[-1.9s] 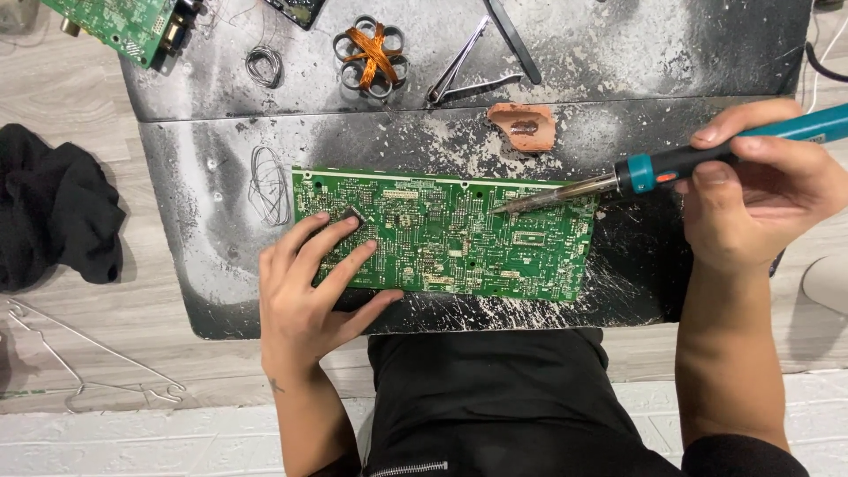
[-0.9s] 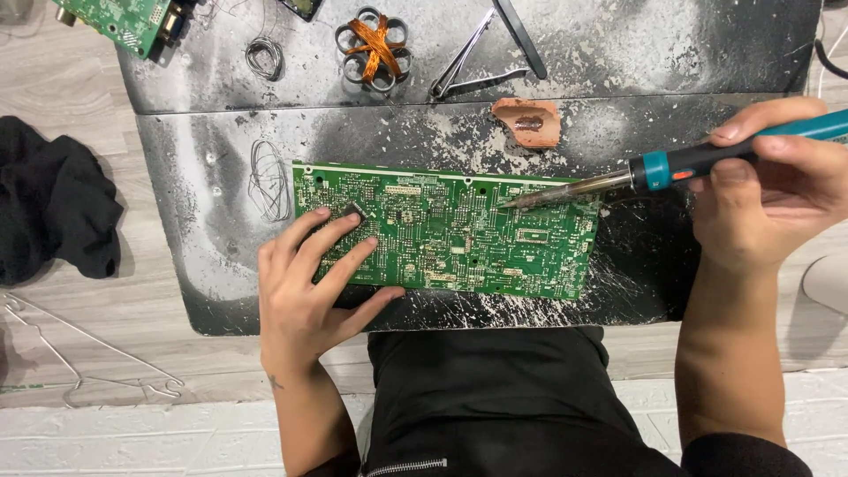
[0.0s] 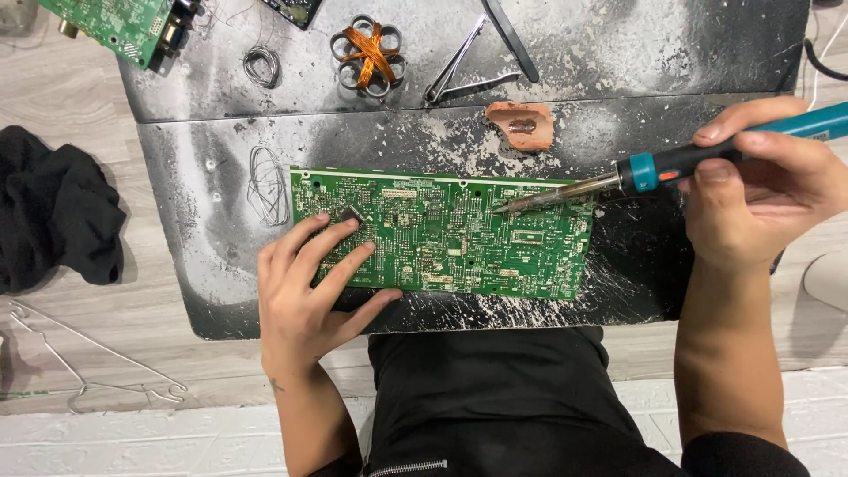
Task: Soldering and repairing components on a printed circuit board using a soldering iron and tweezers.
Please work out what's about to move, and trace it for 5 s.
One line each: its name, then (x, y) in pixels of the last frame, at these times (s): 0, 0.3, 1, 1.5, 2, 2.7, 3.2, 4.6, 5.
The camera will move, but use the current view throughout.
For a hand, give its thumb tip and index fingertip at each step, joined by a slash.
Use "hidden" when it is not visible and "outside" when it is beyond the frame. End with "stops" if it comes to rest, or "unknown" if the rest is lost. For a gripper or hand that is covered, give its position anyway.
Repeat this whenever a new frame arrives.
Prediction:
teal and black soldering iron: (649, 170) (650, 165) (699, 146) (784, 91) (838, 62) outside outside outside outside
left hand: (400, 288)/(373, 244) (399, 286)/(373, 244) (401, 293)/(371, 253) (395, 292)/(376, 271) (439, 296)/(419, 253) (581, 47)/outside (589, 49)/outside outside outside
right hand: (705, 162)/(747, 138) (710, 146)/(815, 121) (783, 120)/outside outside outside outside outside outside outside

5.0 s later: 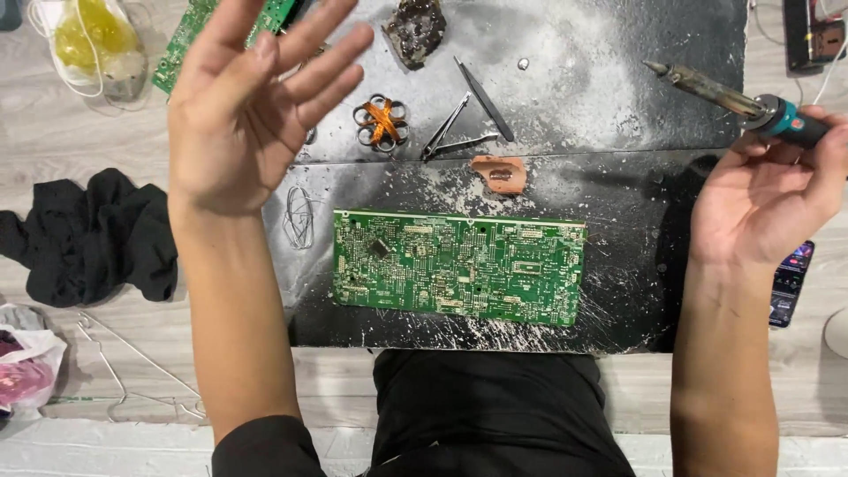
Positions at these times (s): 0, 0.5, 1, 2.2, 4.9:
teal and black soldering iron: (775, 117) (773, 118) (740, 113) (687, 20) hidden
left hand: (268, 42)/outside (204, 146)/(173, 117) (181, 199)/(155, 202) (201, 214)/(189, 199) (474, 97)/(468, 95)
right hand: (841, 135)/(825, 121) (829, 137)/(820, 117) (819, 132)/(814, 114) outside unknown

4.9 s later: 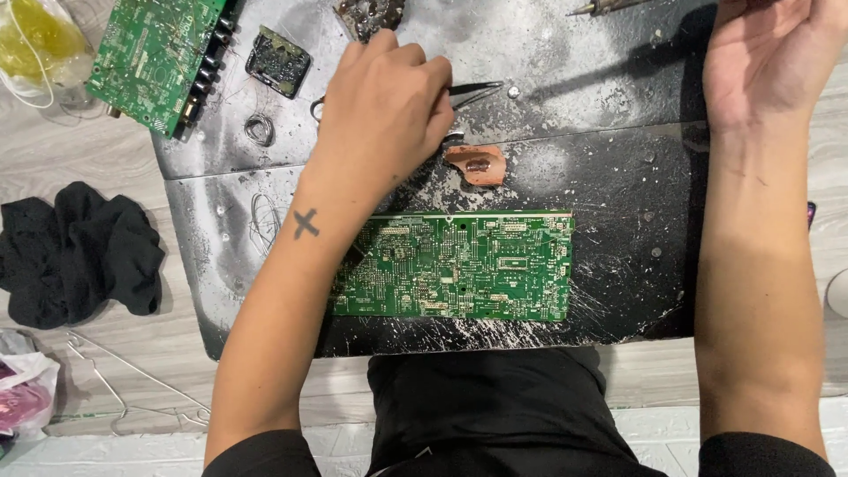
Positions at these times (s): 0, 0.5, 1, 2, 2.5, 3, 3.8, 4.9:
teal and black soldering iron: hidden hidden (669, 11) (657, 8) stops
black tweezers: (453, 90) (458, 89) (368, 72) (300, 118) (296, 117) (297, 120) (301, 118) (304, 119)
left hand: (436, 87)/(429, 86) (443, 83)/(435, 78) (344, 77)/(349, 73) (273, 132)/(278, 118) (267, 131)/(274, 118) (269, 134)/(273, 121) (272, 131)/(278, 122) (273, 132)/(280, 124)

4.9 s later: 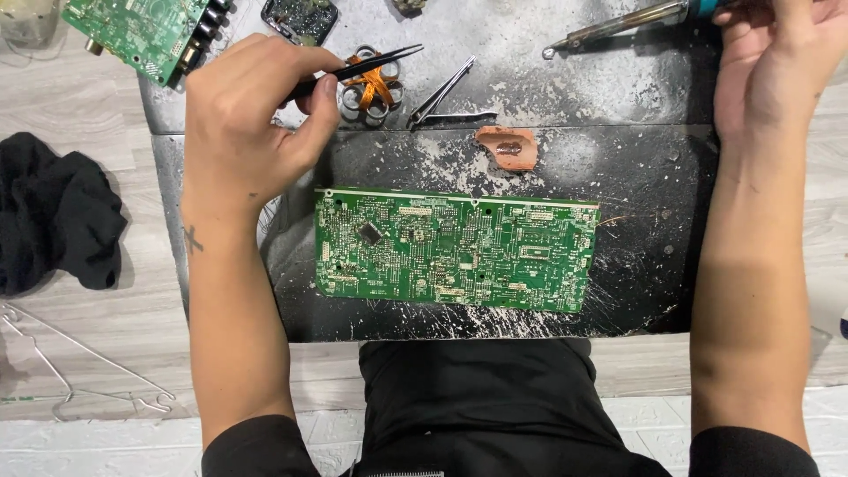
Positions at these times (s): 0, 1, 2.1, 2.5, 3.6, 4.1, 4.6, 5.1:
teal and black soldering iron: (700, 5) (699, 6) (686, 11) (671, 12) hidden (668, 12) (703, 6) outside

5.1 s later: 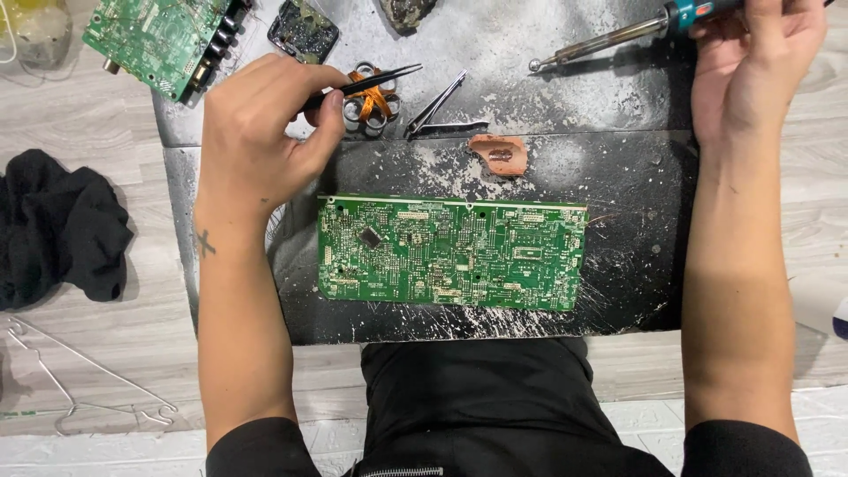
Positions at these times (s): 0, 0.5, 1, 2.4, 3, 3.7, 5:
teal and black soldering iron: (682, 13) (741, 20) (755, 92) (742, 95) (735, 98) (744, 103) (732, 115)
black tweezers: (363, 83) (372, 114) (380, 255) (267, 142) (278, 161) stops
loose bundle of thin solder wire: hidden (290, 208) (290, 208) (290, 208) (272, 201) (211, 256) (195, 348)
left hand: (331, 92)/(343, 82) (347, 119)/(361, 104) (374, 252)/(373, 243) (247, 151)/(252, 140) (255, 211)/(254, 190) (201, 240)/(190, 233) (79, 373)/(71, 365)
right hand: outside outside (818, 68)/(803, 73) (765, 112)/(760, 96) (761, 107)/(750, 90) (767, 113)/(753, 95) (821, 90)/(789, 88)

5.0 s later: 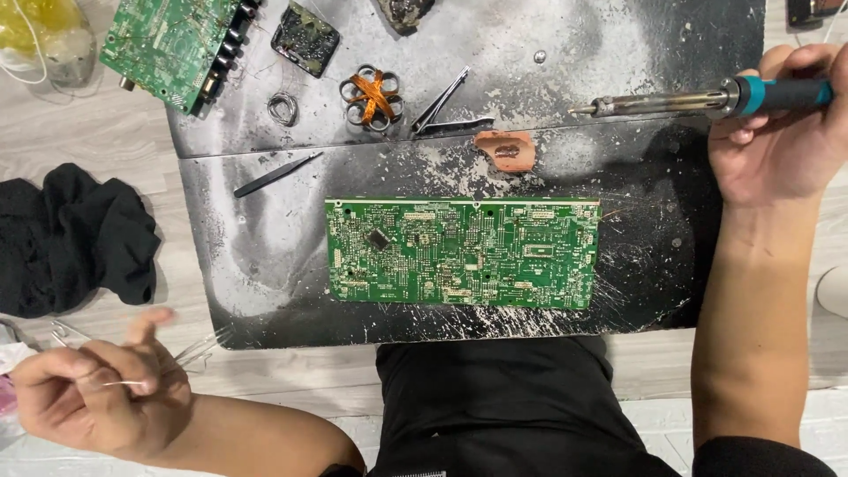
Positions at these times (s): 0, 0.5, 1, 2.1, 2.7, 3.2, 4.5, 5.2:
teal and black soldering iron: (747, 95) (736, 107) (671, 165) (682, 159) stops
loose bundle of thin solder wire: (192, 355) hidden hidden (277, 339) (346, 357) (389, 356) (439, 340) (439, 334)
left hand: (92, 379)/(85, 372) (404, 239)/(400, 231) (479, 198)/(469, 194) (198, 312)/(203, 299) (324, 281)/(299, 277) (365, 283)/(341, 274) (414, 295)/(369, 308) (420, 306)/(371, 299)
right hand: (847, 63)/(810, 62) (844, 58)/(792, 88) (759, 90)/(719, 130) (776, 86)/(731, 127) (780, 79)/(737, 125) (778, 85)/(740, 126) (777, 92)/(741, 127) (774, 94)/(737, 126)

